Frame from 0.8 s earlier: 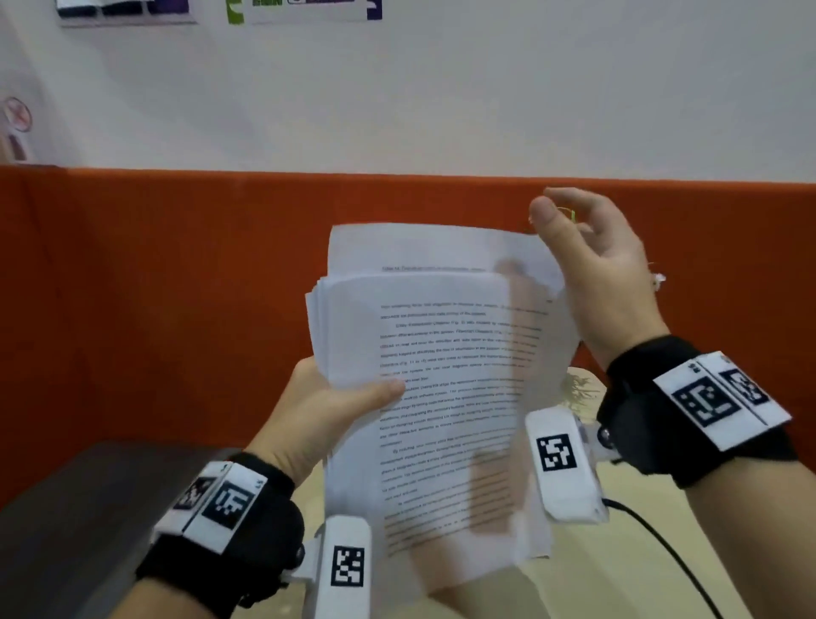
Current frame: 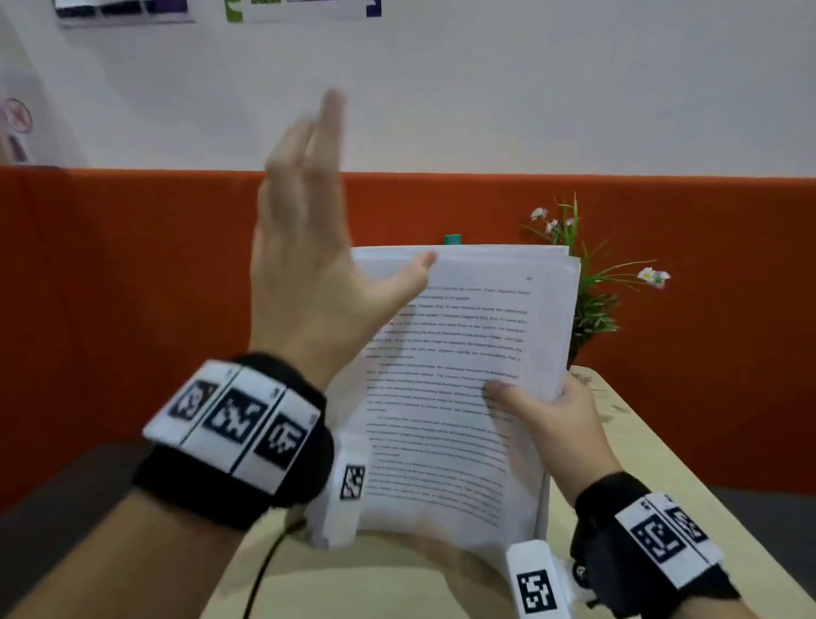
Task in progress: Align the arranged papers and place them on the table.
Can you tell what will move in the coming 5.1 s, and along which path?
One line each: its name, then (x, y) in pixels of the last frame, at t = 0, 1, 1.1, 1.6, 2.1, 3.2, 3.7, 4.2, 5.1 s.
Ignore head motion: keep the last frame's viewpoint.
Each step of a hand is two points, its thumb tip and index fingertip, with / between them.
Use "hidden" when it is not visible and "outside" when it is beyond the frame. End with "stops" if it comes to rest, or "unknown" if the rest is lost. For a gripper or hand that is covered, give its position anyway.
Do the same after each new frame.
stack of printed white papers: (453, 396) (448, 351) (448, 354) (446, 401) (448, 421) (462, 394) (454, 376) (455, 402) (453, 391)
left hand: (440, 255)/(330, 103) (357, 276)/(359, 270) (337, 292)/(334, 284) (329, 348)/(326, 344) (345, 384)/(325, 368) (399, 336)/(386, 318) (388, 314)/(364, 309) (381, 359)/(376, 344) (352, 390)/(370, 378)
right hand: (491, 389)/(494, 359) (545, 358)/(559, 332) (554, 342)/(573, 318) (566, 357)/(581, 339) (534, 390)/(559, 361) (527, 343)/(538, 323) (520, 313)/(528, 298) (529, 354)/(524, 341) (546, 373)/(530, 383)

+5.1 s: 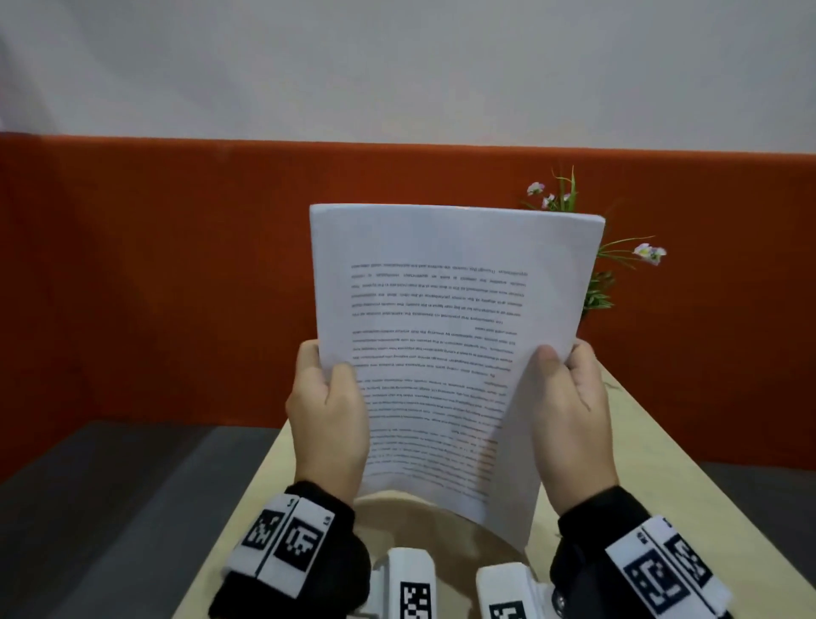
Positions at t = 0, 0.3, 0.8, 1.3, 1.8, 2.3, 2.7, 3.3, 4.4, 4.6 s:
stack of printed white papers: (446, 364) (445, 367) (464, 367) (466, 365) (468, 407) (464, 401) (440, 502) (444, 592) (442, 584) (442, 584)
left hand: (343, 364)/(360, 351) (354, 365)/(365, 354) (408, 290)/(422, 292) (342, 356)/(339, 341) (359, 402)/(356, 375) (342, 424)/(337, 394) (301, 490)/(298, 431) (291, 602)/(263, 610) outside/(428, 546) outside/(418, 595)
right hand: (541, 346)/(525, 356) (539, 357)/(517, 358) (545, 301)/(551, 290) (581, 362)/(584, 348) (576, 395)/(567, 383) (571, 435)/(566, 419) (568, 502)/(568, 481) (575, 607)/(602, 598) outside/(461, 573) outside/(457, 605)

